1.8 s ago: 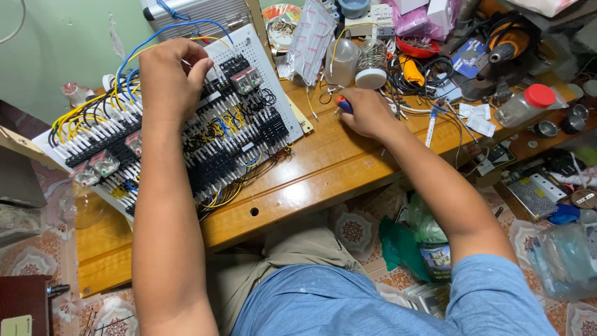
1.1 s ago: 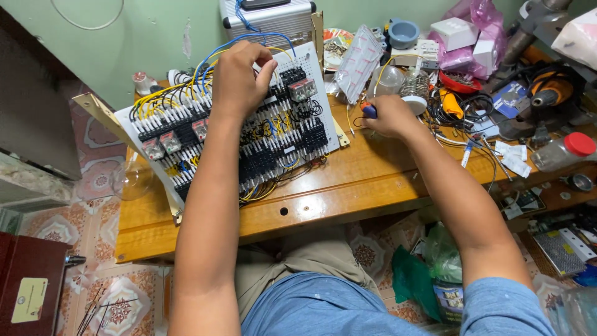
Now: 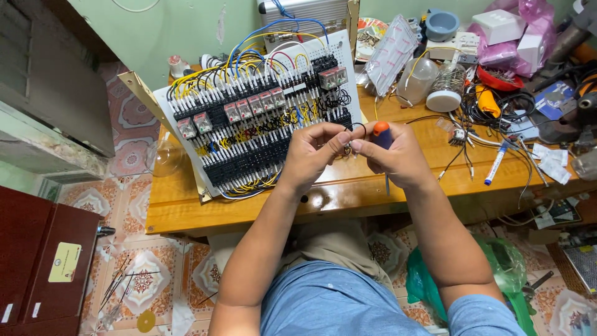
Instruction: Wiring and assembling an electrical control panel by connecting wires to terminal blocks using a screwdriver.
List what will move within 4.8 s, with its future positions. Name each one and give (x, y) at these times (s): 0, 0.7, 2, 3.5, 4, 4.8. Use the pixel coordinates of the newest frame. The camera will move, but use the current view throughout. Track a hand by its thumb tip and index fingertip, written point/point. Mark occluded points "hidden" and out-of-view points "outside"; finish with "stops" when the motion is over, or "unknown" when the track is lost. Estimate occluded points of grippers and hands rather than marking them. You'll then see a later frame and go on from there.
orange and blue screwdriver: (383, 142) (393, 135) (355, 87) (328, 81) stops
short black wire: (358, 127) (313, 84) hidden (315, 47) stops
left hand: (348, 134)/(350, 131) (319, 69)/(316, 70) (303, 59)/(297, 64) (308, 59)/(301, 54) stops
right hand: (350, 143)/(352, 137) (365, 128)/(362, 120) (347, 95)/(357, 80) (328, 90)/(330, 83) (333, 87)/(330, 79) (332, 86)/(330, 80)

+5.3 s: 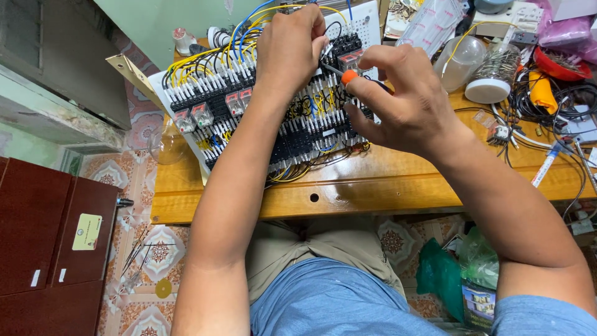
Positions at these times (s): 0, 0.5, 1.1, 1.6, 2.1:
orange and blue screwdriver: (352, 78) (352, 79) (338, 80) (344, 81) (347, 81)
right hand: (349, 100)/(352, 79) (368, 93)/(350, 83) (333, 84)/(345, 67) (338, 90)/(343, 61) (354, 93)/(343, 58)

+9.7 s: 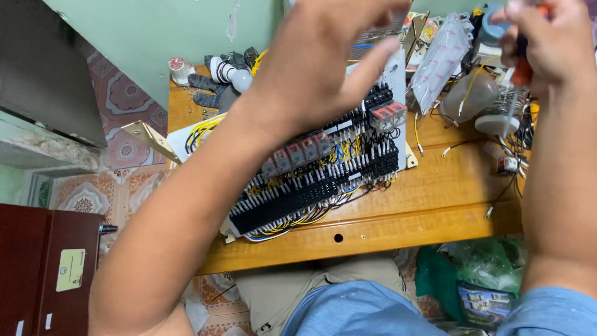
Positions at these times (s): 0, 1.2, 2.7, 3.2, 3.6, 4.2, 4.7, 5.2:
orange and blue screwdriver: (522, 58) (483, 197) (514, 126) (467, 128) (445, 131) (434, 135) (432, 139) (422, 133)
left hand: (393, 47)/(399, 22) (371, 75)/(372, 78) (366, 72)/(363, 70) (367, 74)/(368, 70) (369, 74)/(371, 70) (370, 74)/(373, 68) (368, 75)/(372, 69) (369, 78)/(371, 64)
right hand: (506, 8)/(498, 20) (455, 183)/(445, 166) (478, 129)/(489, 106) (455, 123)/(461, 119) (435, 125)/(436, 124) (419, 135)/(431, 126) (423, 137)/(422, 130) (425, 136)/(423, 122)

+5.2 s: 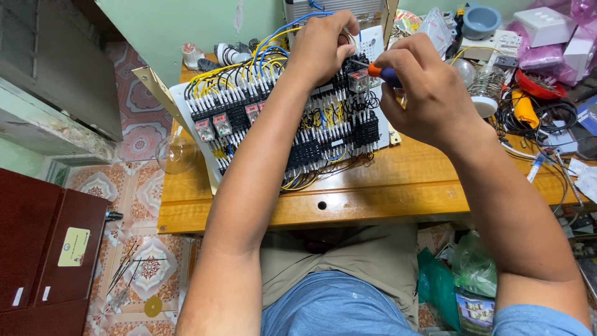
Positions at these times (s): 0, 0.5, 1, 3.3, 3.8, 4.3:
left hand: (352, 49)/(353, 34) (353, 49)/(355, 34) (353, 49)/(354, 33) (354, 45)/(360, 37) (351, 47)/(360, 38) (351, 30)/(342, 28)
right hand: (389, 79)/(384, 60) (385, 75)/(401, 41) (383, 65)/(401, 35) unknown

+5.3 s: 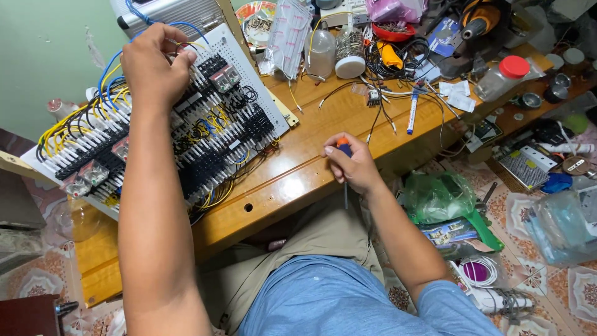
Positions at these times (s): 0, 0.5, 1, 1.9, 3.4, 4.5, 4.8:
orange and blue screwdriver: (344, 154) (368, 99) (304, 96) (326, 177) (292, 179) stops
short yellow wire: (293, 95) (293, 95) (293, 92) (288, 179) (258, 179) stops
left hand: (188, 57)/(185, 42) (191, 41)/(185, 39) (196, 43)/(189, 42) (272, 177)/(279, 174) (264, 186)/(259, 172) (271, 194)/(268, 180) (268, 191)/(266, 178)
right hand: (327, 149)/(329, 147) (352, 101)/(357, 97) (305, 105)/(308, 95) (301, 182)/(301, 177) (270, 186)/(270, 179) (273, 193)/(270, 188) (273, 189)/(272, 185)

